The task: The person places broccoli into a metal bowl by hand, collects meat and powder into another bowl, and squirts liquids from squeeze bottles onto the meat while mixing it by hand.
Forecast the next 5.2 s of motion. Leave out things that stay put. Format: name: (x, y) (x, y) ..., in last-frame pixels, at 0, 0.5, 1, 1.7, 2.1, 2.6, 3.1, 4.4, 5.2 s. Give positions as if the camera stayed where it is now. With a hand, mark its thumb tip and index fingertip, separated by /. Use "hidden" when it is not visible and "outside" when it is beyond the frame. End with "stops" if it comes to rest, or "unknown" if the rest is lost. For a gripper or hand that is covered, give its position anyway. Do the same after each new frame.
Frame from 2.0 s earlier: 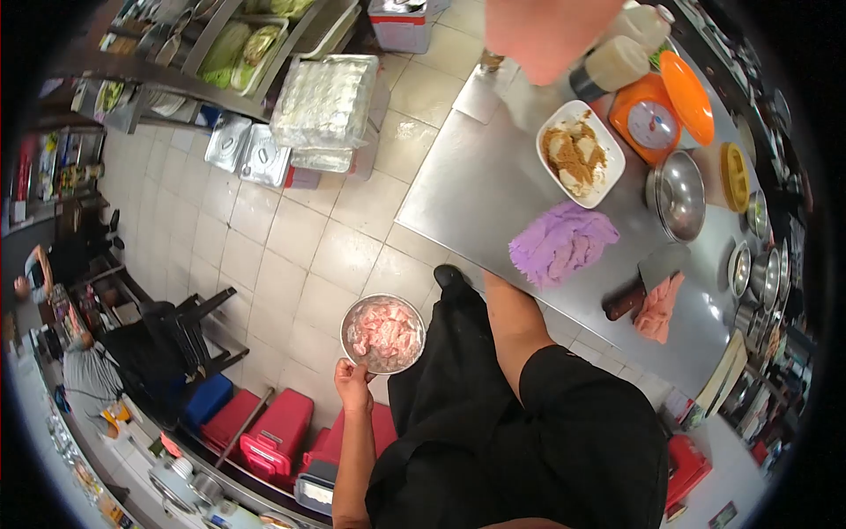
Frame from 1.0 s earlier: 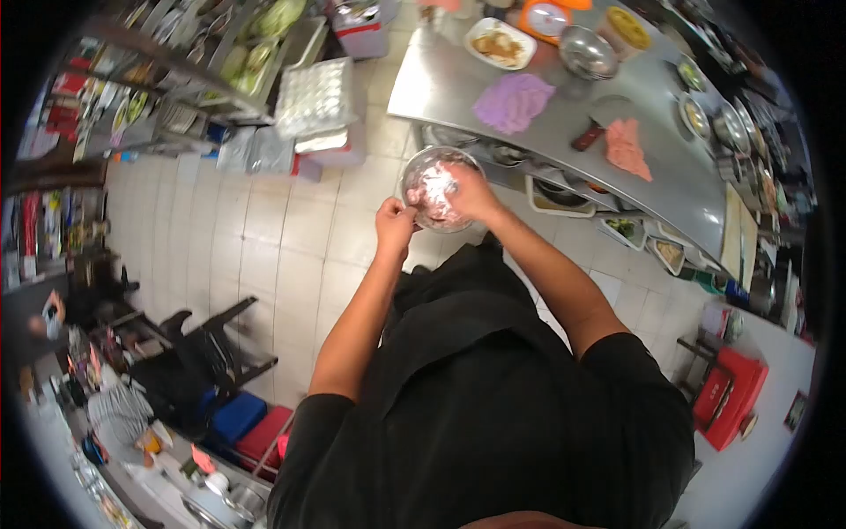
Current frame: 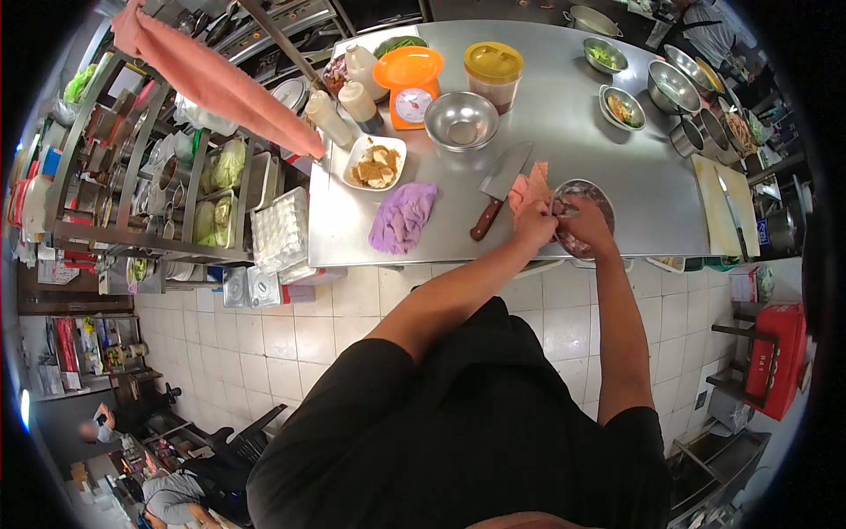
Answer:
metal bowl of pale pink meat: (580, 218) (598, 202) stops
small clear squeeze bottle: hidden hidden hidden hidden hidden (309, 82) (305, 79) (454, 167) (579, 178)
left hand: (553, 221)/(550, 220) (452, 131)/(450, 119) (324, 84)/(311, 73) (325, 99)/(321, 90) (325, 96)/(322, 88) (302, 78)/(297, 69) (285, 69)/(283, 63) (470, 183)/(457, 156) (572, 189)/(565, 174)
right hand: (561, 219)/(564, 199) (585, 203)/(586, 186) (598, 193)/(596, 181) (592, 198)/(595, 189) (591, 199)/(604, 184) (592, 193)/(597, 193) (592, 203)/(599, 187) (603, 195)/(605, 184) (605, 191)/(599, 187)

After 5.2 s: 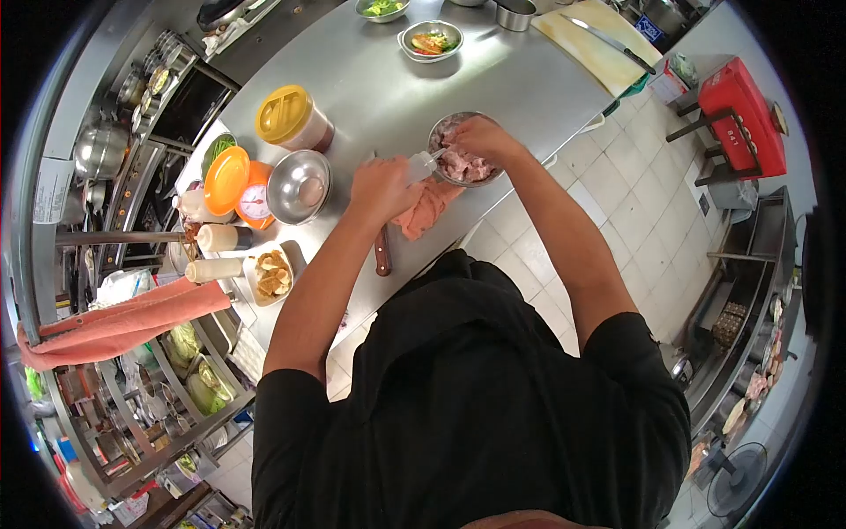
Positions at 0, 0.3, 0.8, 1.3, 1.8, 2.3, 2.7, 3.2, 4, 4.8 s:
metal bowl of pale pink meat: (465, 148) (465, 148) (465, 148) (465, 148) (465, 148) (465, 148) (465, 148) (465, 148) (489, 174) (578, 111)
small clear squeeze bottle: (418, 168) (421, 168) (405, 166) (267, 244) (219, 337) (227, 314) (234, 306) stops
left hand: (418, 184)/(403, 175) (422, 187)/(408, 179) (409, 186)/(391, 174) (285, 244)/(265, 236) (226, 325)/(221, 330) (234, 305)/(221, 308) (239, 321)/(222, 327) (306, 279)/(299, 273) (474, 191)/(472, 191) (566, 112)/(563, 114)
right hand: (458, 147)/(450, 146) (457, 144)/(449, 144) (446, 155)/(441, 141) (445, 161)/(441, 136) (438, 160)/(440, 152) (444, 175)/(434, 153) (455, 164)/(453, 152) (428, 162)/(438, 148) (498, 175)/(493, 171) (584, 111)/(581, 96)

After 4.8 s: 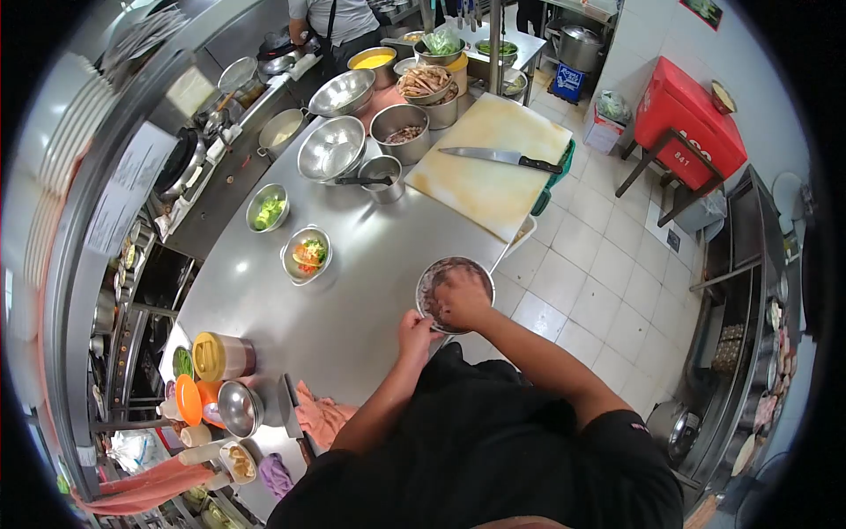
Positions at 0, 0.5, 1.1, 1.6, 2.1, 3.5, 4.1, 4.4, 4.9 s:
metal bowl of pale pink meat: (455, 294) (541, 227) (637, 172) (631, 132) (530, 49) hidden hidden hidden hidden
left hand: (430, 315)/(425, 321) (525, 235)/(522, 237) (632, 171)/(631, 169) (623, 129)/(621, 127) (538, 51)/(534, 50) (681, 159)/(681, 159) (705, 173)/(704, 173) (712, 174)/(711, 175) (724, 181)/(723, 181)
right hand: (446, 312)/(442, 292) (539, 227)/(537, 212) (663, 142)/(657, 133) (698, 153)/(692, 153) (681, 286)/(677, 292) (751, 258)/(749, 257) (781, 246)/(780, 246) (782, 247)/(781, 245) (781, 253)/(780, 252)

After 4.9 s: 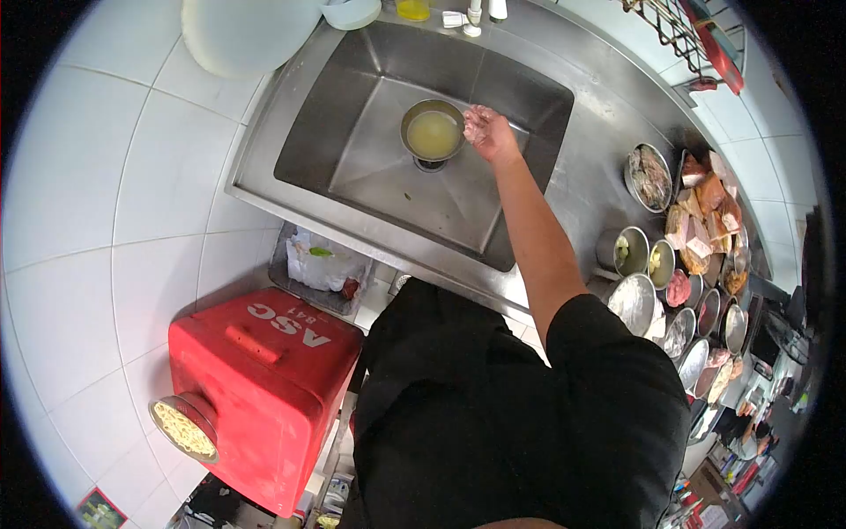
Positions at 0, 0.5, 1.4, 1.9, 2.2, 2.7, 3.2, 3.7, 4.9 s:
shallow metal bowl dusted with white powder: (691, 364) (691, 364) (686, 359) (692, 353) (696, 353) (684, 343) (672, 342) (672, 350) (684, 345)
left hand: (361, 407)/(363, 405) (356, 365)/(358, 364) (555, 391)/(557, 385) (692, 379)/(692, 373) (691, 374)/(691, 377) (684, 373)/(684, 376) (670, 375)/(669, 378) (671, 382)/(671, 385) (682, 375)/(681, 381)
right hand: (482, 111)/(473, 109) (629, 157)/(620, 149) (700, 386)/(702, 384) (708, 372)/(709, 371) (719, 375)/(722, 370) (741, 347)/(737, 346) (744, 362)/(741, 362) (722, 331)/(732, 307) (737, 329)/(738, 323)

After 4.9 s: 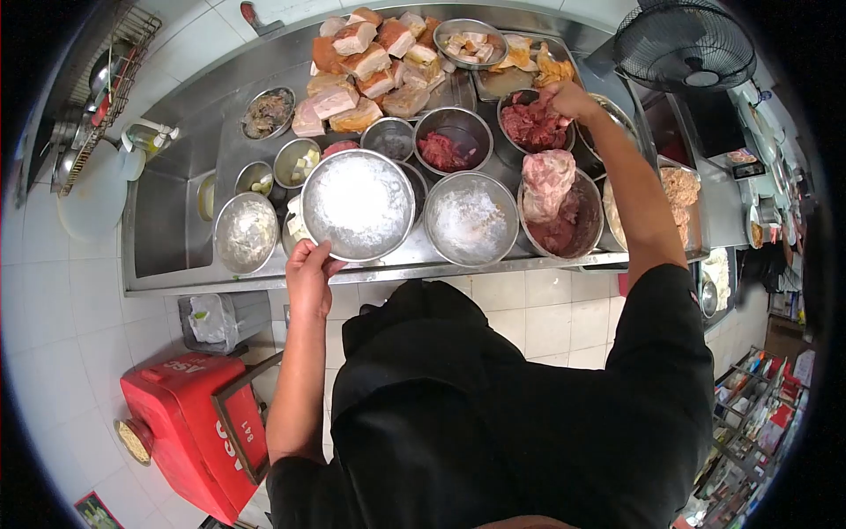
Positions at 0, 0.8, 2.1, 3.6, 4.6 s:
shallow metal bowl dusted with white powder: (358, 205) (394, 167) (455, 174) (456, 160) (465, 151)
handful of red meat slices: (545, 106) (383, 170) (455, 181) (453, 167) (466, 157)
left hand: (326, 243)/(320, 251) (367, 195)/(362, 201) (431, 210)/(427, 220) (430, 194)/(428, 204) (440, 185)/(438, 191)
right hand: (550, 113)/(542, 106) (402, 144)/(381, 135) (522, 119)/(517, 115) (458, 117)/(451, 113) (560, 77)/(557, 80)

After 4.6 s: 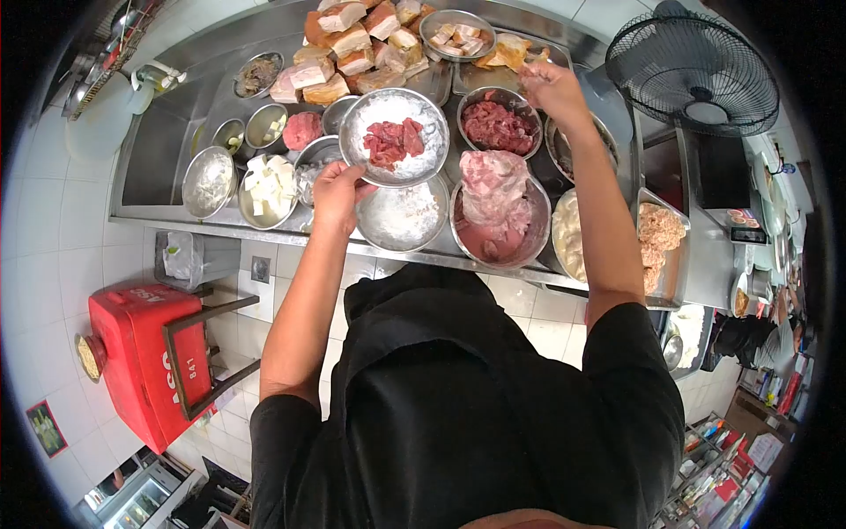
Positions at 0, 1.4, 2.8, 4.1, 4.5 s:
shallow metal bowl dusted with white powder: (394, 136) (395, 133) (367, 200) (426, 493) outside
handful of red meat slices: (393, 143) (394, 139) (369, 203) (428, 494) outside
left hand: (362, 166)/(357, 171) (363, 165)/(357, 173) (340, 239)/(337, 245) (441, 497)/(445, 500) outside
right hand: (521, 76)/(519, 79) (479, 126)/(476, 119) (611, 164)/(612, 173) (418, 362)/(406, 348) (425, 403)/(420, 400)

